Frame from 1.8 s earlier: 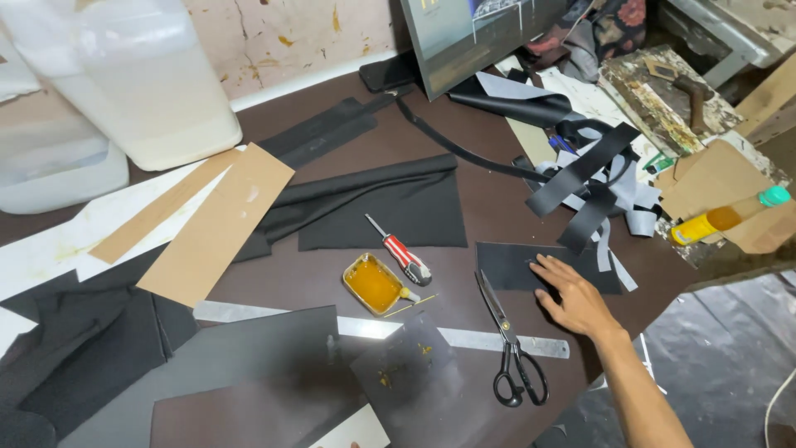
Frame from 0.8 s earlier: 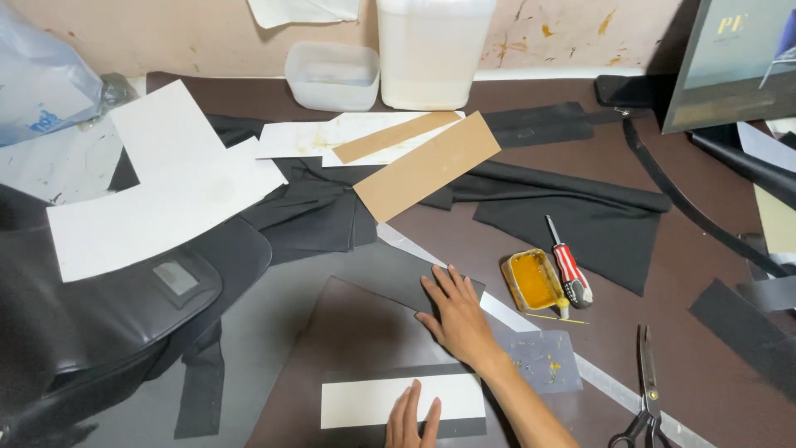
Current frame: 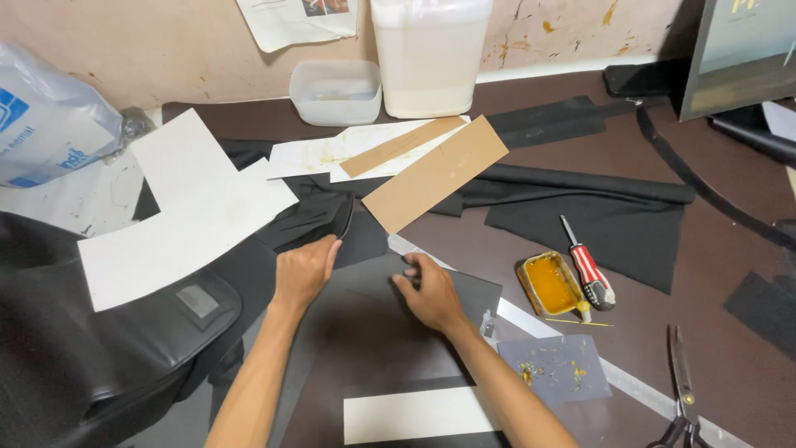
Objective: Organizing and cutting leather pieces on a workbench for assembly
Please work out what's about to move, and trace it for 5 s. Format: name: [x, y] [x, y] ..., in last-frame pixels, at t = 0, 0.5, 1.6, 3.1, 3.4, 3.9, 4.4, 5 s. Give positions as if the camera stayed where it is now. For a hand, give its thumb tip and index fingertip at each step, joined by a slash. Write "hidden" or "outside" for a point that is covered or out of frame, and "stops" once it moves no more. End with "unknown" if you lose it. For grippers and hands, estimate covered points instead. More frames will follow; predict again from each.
crumpled black fabric: [311, 214] [276, 196] [221, 277] stops
stack of black rectangular leather panels: [363, 236] [320, 245] [403, 285] [402, 250] [401, 276] [361, 331] [345, 301] [307, 221]
left hand: [339, 247]/[334, 245] [255, 223]/[255, 222] [341, 267]/[344, 265] [351, 298]/[335, 271] [330, 304]/[299, 255] [360, 337]/[348, 292] [365, 339]/[348, 309] [299, 261]/[289, 238]
right hand: [396, 279]/[408, 259] [359, 259]/[371, 262] [486, 336]/[490, 327] [415, 262]/[430, 283] [431, 298]/[444, 274] [393, 345]/[396, 319] [398, 346]/[412, 335] [527, 377]/[526, 372]

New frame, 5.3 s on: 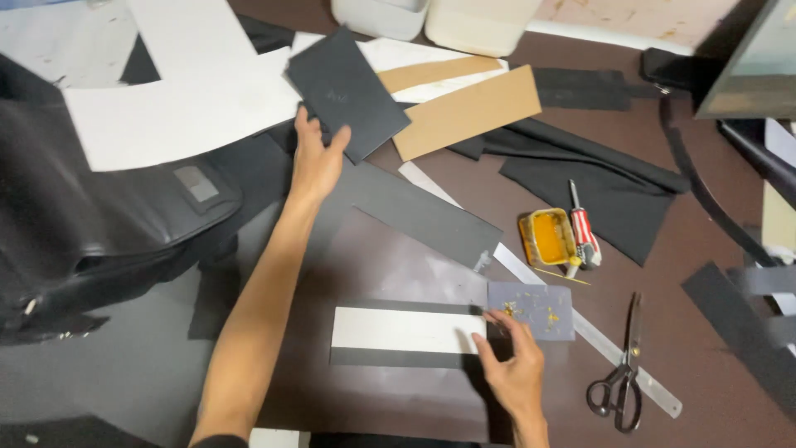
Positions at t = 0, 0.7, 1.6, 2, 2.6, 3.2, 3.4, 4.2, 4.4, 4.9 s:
stack of black rectangular leather panels: [347, 95] [345, 106] [345, 106] [345, 106] [345, 106] [345, 106] [345, 106] [350, 86] [375, 88] [315, 298]
black leather bag: [99, 218] [99, 218] outside outside outside outside stops
rounded black leather flap piece: [259, 180] [259, 180] [259, 180] [259, 180] [259, 180] [222, 206] [222, 206] [225, 215] [225, 227] [240, 316]
short black leather strap: [214, 299] [214, 299] [214, 299] [214, 299] [214, 299] [214, 299] [214, 299] [226, 309] [215, 312] [184, 321]
white strip on black leather backing: [409, 332] [406, 353] [413, 321] stops
left hand: [344, 129]/[299, 112] [355, 336]/[345, 321] outside outside outside [176, 271]/[125, 286] [168, 263]/[133, 282] [184, 272]/[185, 252] [217, 294]/[194, 264] [244, 333]/[248, 307]
right hand: [475, 337]/[491, 311] [439, 350]/[458, 335] [458, 324]/[467, 312] [459, 326]/[467, 316] [459, 324]/[466, 319] [461, 328]/[465, 320] [459, 327]/[465, 317] [380, 119]/[394, 135] [423, 119]/[429, 100] [382, 255]/[373, 246]

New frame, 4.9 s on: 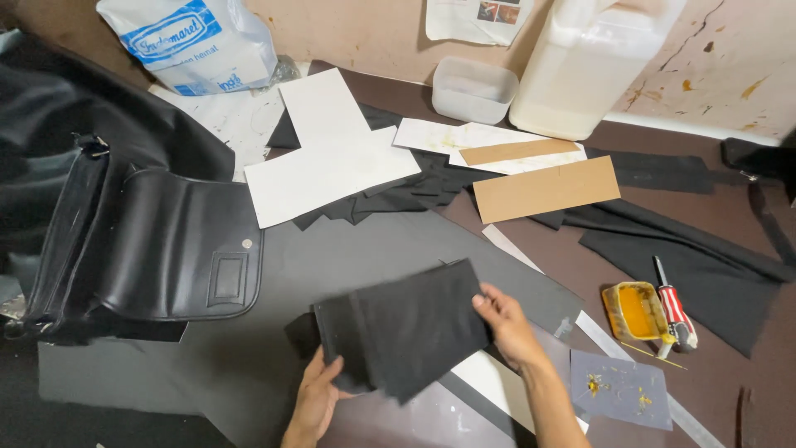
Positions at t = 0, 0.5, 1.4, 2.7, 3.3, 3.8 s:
crumpled black fabric: [404, 190] [404, 190] [404, 190] [404, 190] [319, 130] [286, 43]
stack of black rectangular leather panels: [417, 327] [393, 334] [321, 113] [343, 87] stops
rounded black leather flap piece: [342, 339] [370, 303] [335, 101] [376, 74] stops
short black leather strap: [302, 333] [297, 333] [345, 176] [400, 110] stops
white T-shaped paper pattern: [330, 152] [330, 152] [330, 152] [366, 102] [398, 88] [398, 88]
left hand: [339, 357]/[342, 335] [356, 352]/[344, 328] [291, 159]/[288, 178] [389, 177]/[367, 124] [256, 68]/[257, 64] outside
right hand: [473, 299]/[462, 291] [492, 310]/[480, 303] [515, 308]/[497, 308] stops

